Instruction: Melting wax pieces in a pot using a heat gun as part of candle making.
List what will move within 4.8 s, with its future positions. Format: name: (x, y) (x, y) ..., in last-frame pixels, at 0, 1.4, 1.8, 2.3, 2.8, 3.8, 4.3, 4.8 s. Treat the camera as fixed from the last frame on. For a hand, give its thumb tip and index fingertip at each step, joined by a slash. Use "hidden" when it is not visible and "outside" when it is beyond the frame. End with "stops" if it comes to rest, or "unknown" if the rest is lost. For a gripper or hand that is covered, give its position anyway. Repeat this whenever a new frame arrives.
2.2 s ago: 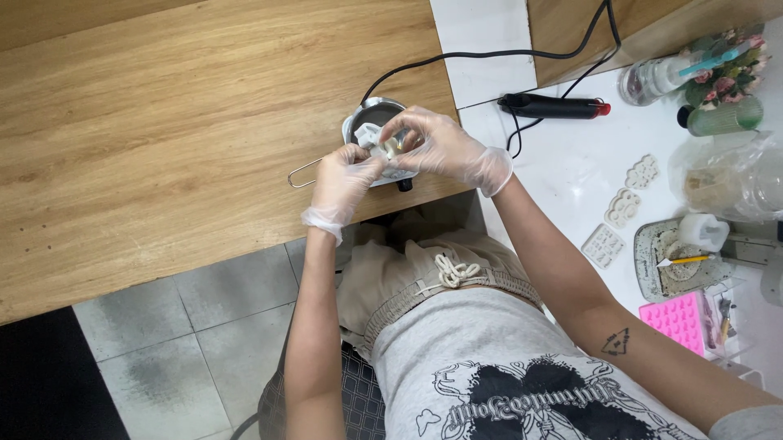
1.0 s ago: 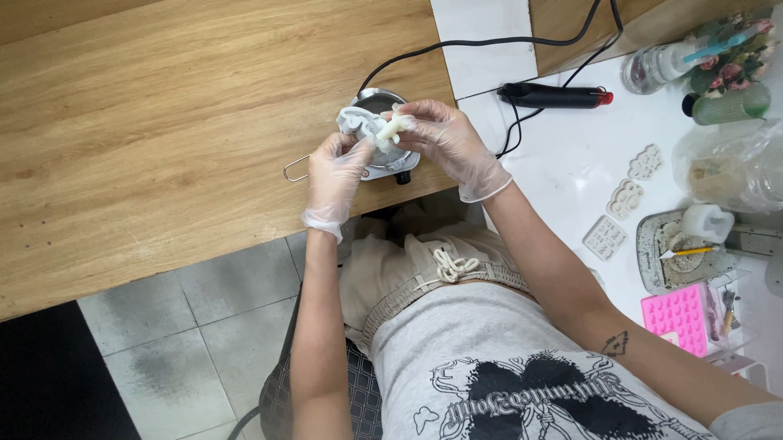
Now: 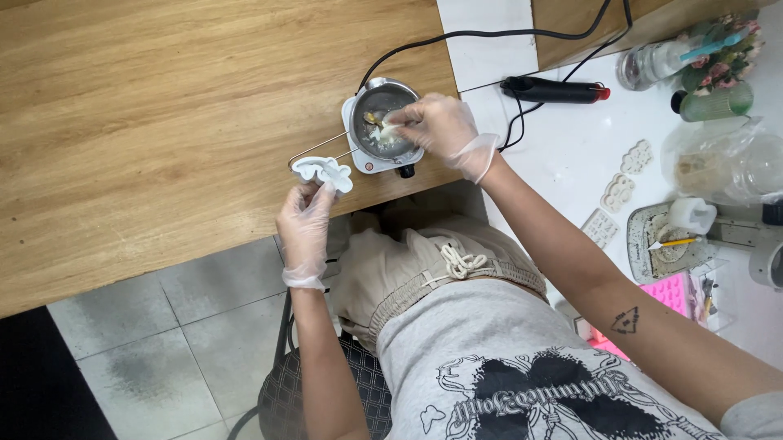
white silicone mold: (323, 172) (498, 172) (579, 245) outside (601, 344) (648, 344) stops
left hand: (336, 183)/(328, 183) (505, 172)/(506, 165) (609, 246)/(615, 236) (623, 321)/(623, 307) (579, 338)/(627, 309) (571, 331)/(607, 319) (591, 333)/(618, 316) (588, 334)/(628, 312)
right hand: (399, 133)/(394, 123) (514, 194)/(527, 171) (586, 244)/(589, 233) outside (622, 353)/(617, 354) (598, 372)/(643, 355) (593, 376)/(640, 359) (627, 395)/(647, 383)

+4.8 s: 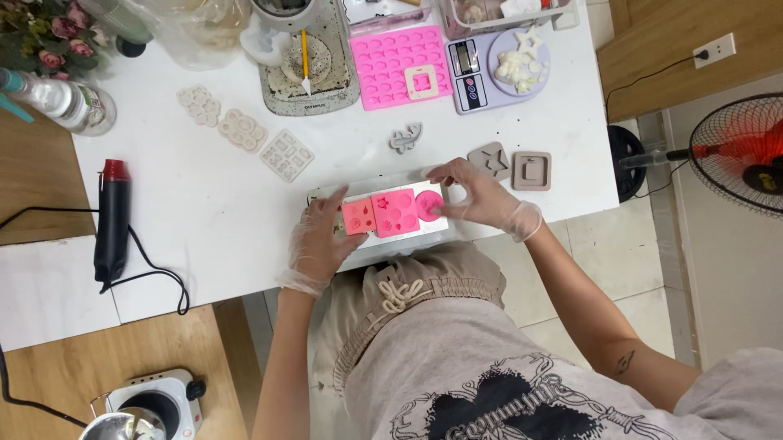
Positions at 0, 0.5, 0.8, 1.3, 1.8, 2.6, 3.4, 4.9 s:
white silicone mold: (405, 137) (402, 139) (379, 128) (377, 140) (335, 212) (341, 154) (293, 264) hidden
small gold spoon: (132, 427) (132, 427) (132, 427) (132, 427) (132, 427) (132, 427) (132, 427) outside
left hand: (365, 240)/(346, 187) (354, 267)/(303, 234) (346, 305)/(296, 292) (333, 309)/(290, 288) (330, 286)/(256, 228) (220, 364)/(184, 341) outside outside
right hand: (433, 214)/(428, 179) (410, 152)/(398, 131) (378, 141)/(382, 118) (394, 147)/(380, 127) (372, 216)/(365, 181) (368, 155)/(357, 135) (147, 424)/(154, 381) outside

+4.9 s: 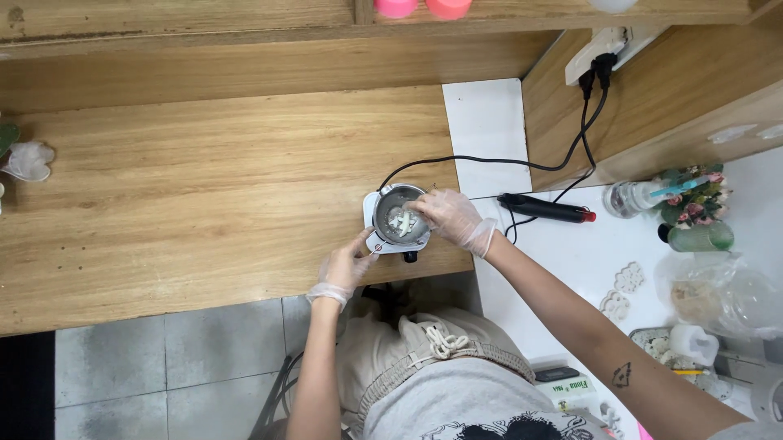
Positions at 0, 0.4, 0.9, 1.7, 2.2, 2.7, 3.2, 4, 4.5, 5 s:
small gold spoon: (409, 210) (418, 228) (409, 217) (406, 228) (433, 210) (417, 204) (427, 211) (421, 215) stops
black heat gun with red nozzle: (547, 209) (547, 209) (547, 209) (547, 209) (547, 209) (547, 209) (547, 209) (544, 211) (539, 210) (602, 281)
left hand: (376, 260)/(372, 230) (377, 258)/(373, 228) (375, 260)/(372, 229) (375, 261)/(371, 230) (374, 260)/(370, 229) (373, 260)/(371, 228) (378, 260)/(373, 228) (384, 253)/(354, 210) (335, 267)/(314, 238) (525, 282)/(533, 239)
right hand: (419, 210)/(411, 207) (425, 237)/(422, 229) (414, 225)/(413, 221) (403, 230)/(406, 228) (447, 208)/(444, 209) (428, 202)/(424, 200) (435, 211)/(442, 191) (516, 216)/(518, 195) (534, 212)/(555, 194) (557, 280)/(568, 245)

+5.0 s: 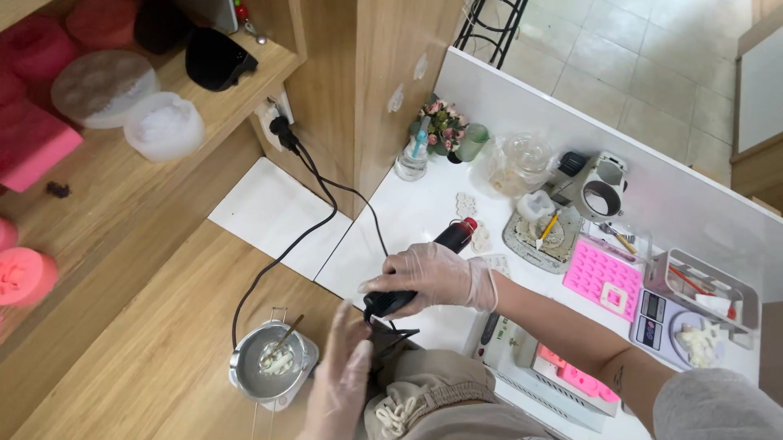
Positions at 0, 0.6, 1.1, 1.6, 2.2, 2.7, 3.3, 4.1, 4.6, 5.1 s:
black heat gun with red nozzle: (422, 266) (397, 260) (348, 268) (309, 319) (272, 354) outside outside outside outside outside
left hand: (364, 344)/(345, 300) (367, 287)/(367, 267) (293, 189)/(294, 174) (464, 181)/(470, 190) (383, 356)/(383, 332) outside outside outside outside outside
right hand: (389, 308)/(365, 284) (373, 258)/(375, 231) (337, 237)/(346, 225) (317, 260)/(325, 264) (283, 306)/(285, 306) outside/(128, 438) outside outside/(163, 435) outside outside

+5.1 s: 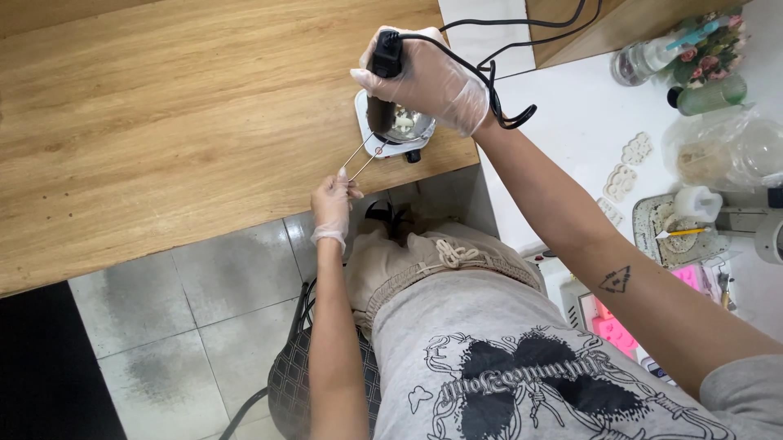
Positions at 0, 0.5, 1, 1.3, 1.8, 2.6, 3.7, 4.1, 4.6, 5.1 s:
black heat gun with red nozzle: (384, 77) (407, 90) (404, 102) (402, 96) (389, 92) (392, 96) (390, 92) (396, 63) (391, 69) (426, 83)
left hand: (342, 171)/(351, 184) (341, 170)/(349, 183) (341, 167)/(352, 182) (339, 166)/(352, 181) (339, 166)/(352, 181) (335, 164)/(349, 177) (336, 168)/(349, 179) (336, 171)/(350, 182) (334, 172)/(347, 182) (337, 163)/(326, 168)
right hand: (357, 76)/(373, 77) (384, 85)/(388, 81) (395, 94)/(395, 88) (396, 84)/(400, 80) (380, 86)/(387, 74) (387, 87)/(390, 79) (382, 90)/(385, 82) (391, 51)/(395, 45) (388, 64)/(389, 43) (420, 69)/(424, 67)

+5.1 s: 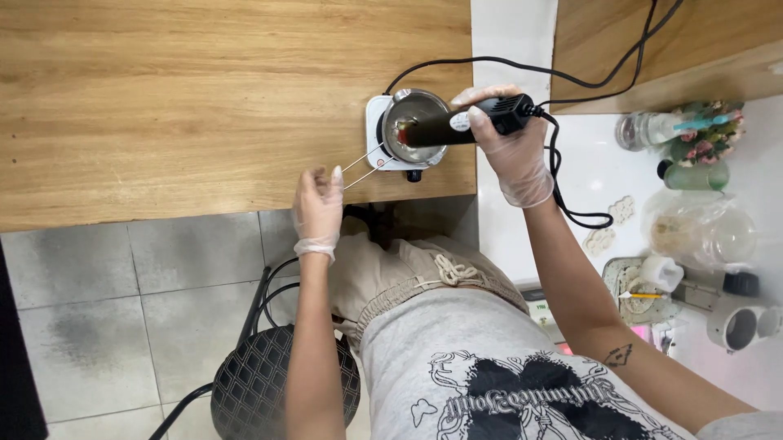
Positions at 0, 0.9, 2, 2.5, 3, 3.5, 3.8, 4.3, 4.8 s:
black heat gun with red nozzle: (465, 123) (549, 149) (506, 168) stops
left hand: (340, 170)/(326, 171) (392, 186)/(376, 191) (394, 188)/(380, 201) (393, 190)/(380, 203) (393, 190)/(380, 203) (399, 190)/(386, 205) (399, 192)/(391, 206) (399, 193)/(391, 203) (400, 187)/(393, 194)
right hand: (464, 108)/(466, 106) (602, 126)/(582, 137) (557, 162)/(538, 177) stops

